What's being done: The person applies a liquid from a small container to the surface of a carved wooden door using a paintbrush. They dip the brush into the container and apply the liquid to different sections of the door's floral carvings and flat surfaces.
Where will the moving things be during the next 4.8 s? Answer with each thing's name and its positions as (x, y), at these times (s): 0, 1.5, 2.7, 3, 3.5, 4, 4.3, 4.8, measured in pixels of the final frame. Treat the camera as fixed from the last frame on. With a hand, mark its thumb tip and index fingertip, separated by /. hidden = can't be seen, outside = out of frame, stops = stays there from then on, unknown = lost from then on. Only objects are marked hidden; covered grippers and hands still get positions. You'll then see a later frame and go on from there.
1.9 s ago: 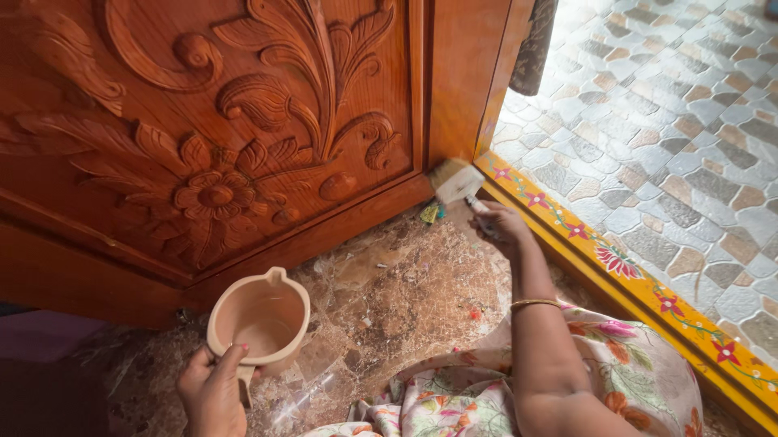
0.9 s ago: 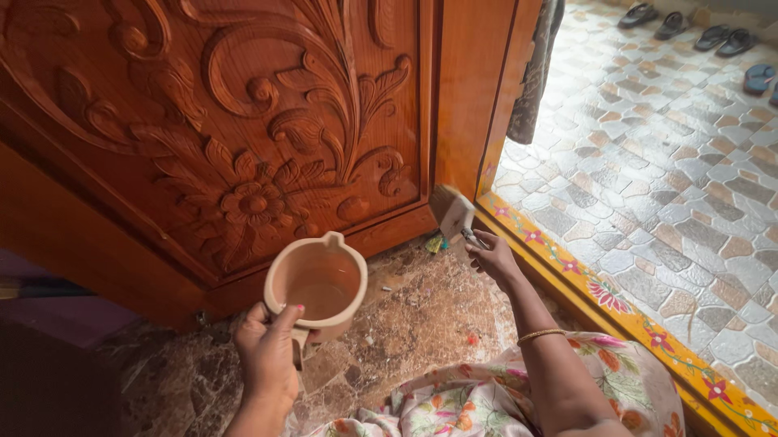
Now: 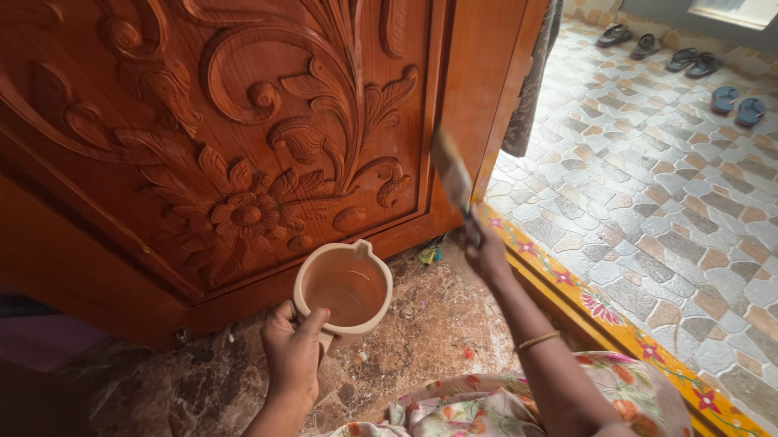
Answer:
beige plastic mug: (343, 289) (350, 306) (354, 308) (352, 311) (350, 315) (346, 296) (344, 300) (343, 316)
wide white-handled paintbrush: (458, 186) (468, 226) (487, 202) (484, 238) (492, 207) (542, 72) (567, 21) (490, 207)
left hand: (322, 308)/(323, 310) (329, 324)/(331, 324) (335, 325)/(336, 323) (333, 329)/(336, 326) (330, 333)/(332, 334) (326, 316)/(325, 316) (325, 318)/(326, 315) (323, 333)/(326, 330)
right hand: (464, 231)/(465, 216) (486, 256)/(480, 246) (509, 238)/(501, 230) (496, 257)/(492, 255) (506, 224)/(501, 222) (570, 112)/(560, 101) (593, 76)/(583, 56) (500, 237)/(496, 228)

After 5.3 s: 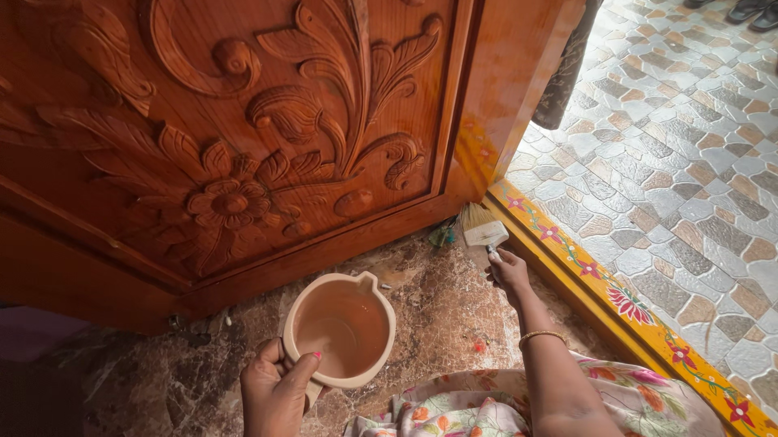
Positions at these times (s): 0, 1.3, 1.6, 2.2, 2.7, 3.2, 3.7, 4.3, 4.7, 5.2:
beige plastic mug: (339, 330) (334, 327) (340, 322) (335, 318) (330, 304) (314, 307) (323, 311) (320, 308) stops
wide white-handled paintbrush: (485, 234) (493, 208) (476, 248) (479, 201) outside (482, 109) (460, 235) (473, 74) (410, 184) (474, 106)
left hand: (314, 354)/(317, 346) (314, 349)/(318, 343) (317, 344)/(320, 336) (310, 342)/(314, 337) (305, 326)/(306, 327) (290, 329)/(291, 330) (300, 330)/(303, 330) (298, 331)/(293, 339) (295, 330)/(294, 330) (293, 331)/(291, 332)
right hand: (490, 255)/(494, 248) (512, 245)/(504, 231) (492, 269)/(487, 261) (502, 230)/(493, 219) (578, 78)/(597, 31) (495, 182)/(493, 147) (474, 270)/(480, 249) (505, 164)/(497, 129) (431, 238)/(427, 212) (500, 176)/(498, 145)

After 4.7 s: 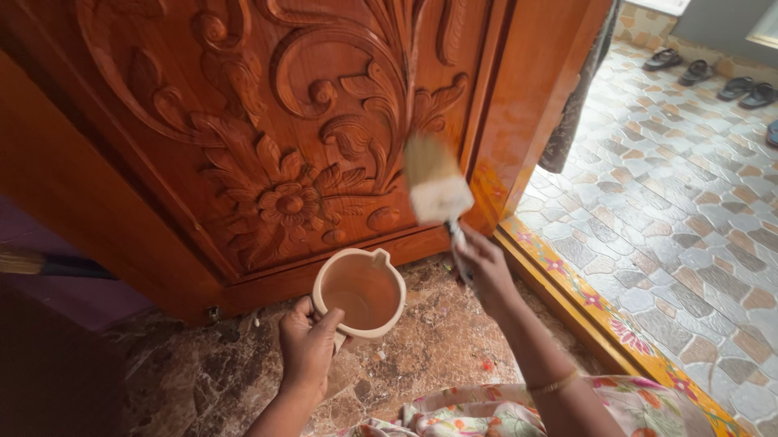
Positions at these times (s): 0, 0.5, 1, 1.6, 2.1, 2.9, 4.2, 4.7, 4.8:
wide white-handled paintbrush: (442, 200) (499, 140) (446, 204) (511, 144) (443, 191) (444, 189) (486, 76) (481, 105) (513, 39)
right hand: (458, 246)/(454, 226) (519, 195)/(517, 172) (475, 251)/(472, 226) (516, 212)/(529, 179) (479, 246)/(472, 212) (485, 236)/(473, 221) (512, 157)/(526, 120) (526, 165)/(540, 147) (539, 112)/(547, 72)

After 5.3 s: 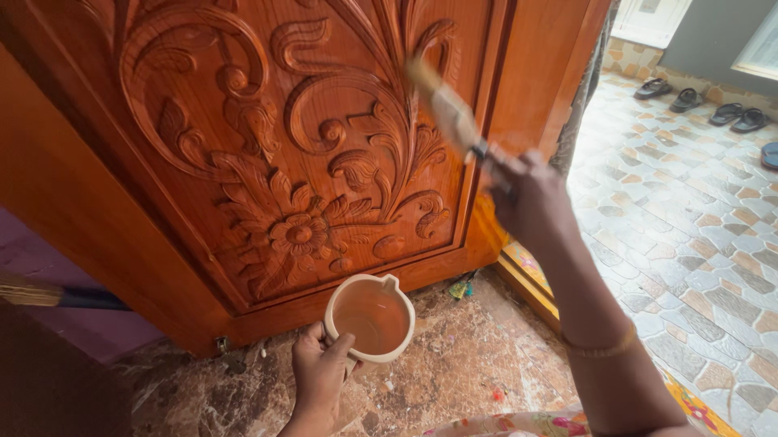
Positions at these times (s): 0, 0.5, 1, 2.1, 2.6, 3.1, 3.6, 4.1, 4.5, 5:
wide white-handled paintbrush: (455, 119) (531, 48) (467, 124) (475, 94) (426, 109) (455, 133) (458, 127) (467, 108) (459, 146) (490, 120)
right hand: (490, 186)/(499, 167) (547, 138)/(562, 95) (508, 186)/(510, 159) (508, 158)/(496, 137) (466, 180)/(446, 160) (468, 219)/(447, 182) (478, 205)/(451, 180) (482, 163)/(449, 142) (471, 203)/(448, 188) (481, 195)/(481, 163)

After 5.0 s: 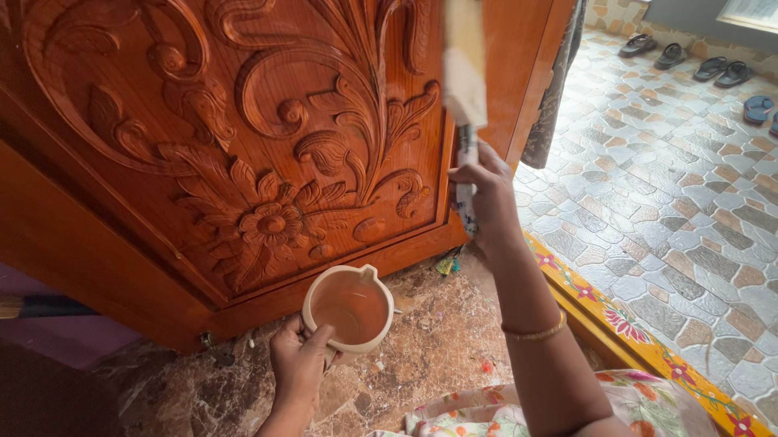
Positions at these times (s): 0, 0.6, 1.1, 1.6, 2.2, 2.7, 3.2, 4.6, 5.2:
beige plastic mug: (348, 308) (345, 305) (348, 307) (348, 308) (344, 305) (337, 308) (318, 307) (359, 359) (358, 361)
wide white-handled paintbrush: (464, 92) (415, 124) (468, 147) (459, 150) (453, 153) (435, 151) (441, 148) (377, 272) (393, 245)
left hand: (329, 326)/(330, 326) (327, 322)/(327, 325) (329, 325)/(330, 326) (331, 324)/(325, 334) (326, 322)/(325, 330) (318, 325)/(318, 332) (301, 329)/(304, 327) (347, 375)/(346, 372) (348, 375)/(347, 374)
right hand: (458, 175)/(458, 140) (444, 194)/(426, 179) (491, 211)/(470, 195) (490, 220)/(458, 194) (491, 232)/(454, 201) (478, 233)/(440, 198) (505, 227)/(455, 200) (438, 327)/(407, 298) (434, 287)/(424, 268)

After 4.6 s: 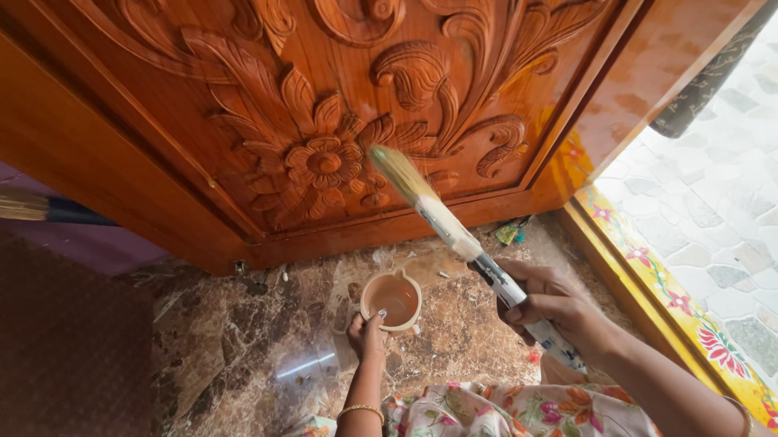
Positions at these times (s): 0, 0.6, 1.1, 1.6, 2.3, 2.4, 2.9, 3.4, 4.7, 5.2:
wide white-handled paintbrush: (450, 231) (464, 197) (526, 173) (420, 229) (326, 232) (319, 227) (494, 199) (372, 202) (466, 161) (376, 140)
left hand: (378, 316)/(377, 313) (378, 315)/(376, 313) (384, 286)/(373, 295) (446, 282)/(460, 265) (374, 274)/(354, 265) (368, 274)/(335, 256) (506, 259)/(479, 223) (415, 253)/(388, 220) (484, 232)/(455, 194) (422, 224)/(379, 186)
right hand: (520, 316)/(478, 267) (508, 257)/(495, 230) (553, 242)/(540, 233) (467, 308)/(443, 274) (492, 231)/(509, 245) (511, 215)/(527, 236) (526, 210)/(539, 223) (538, 209)/(548, 224) stops

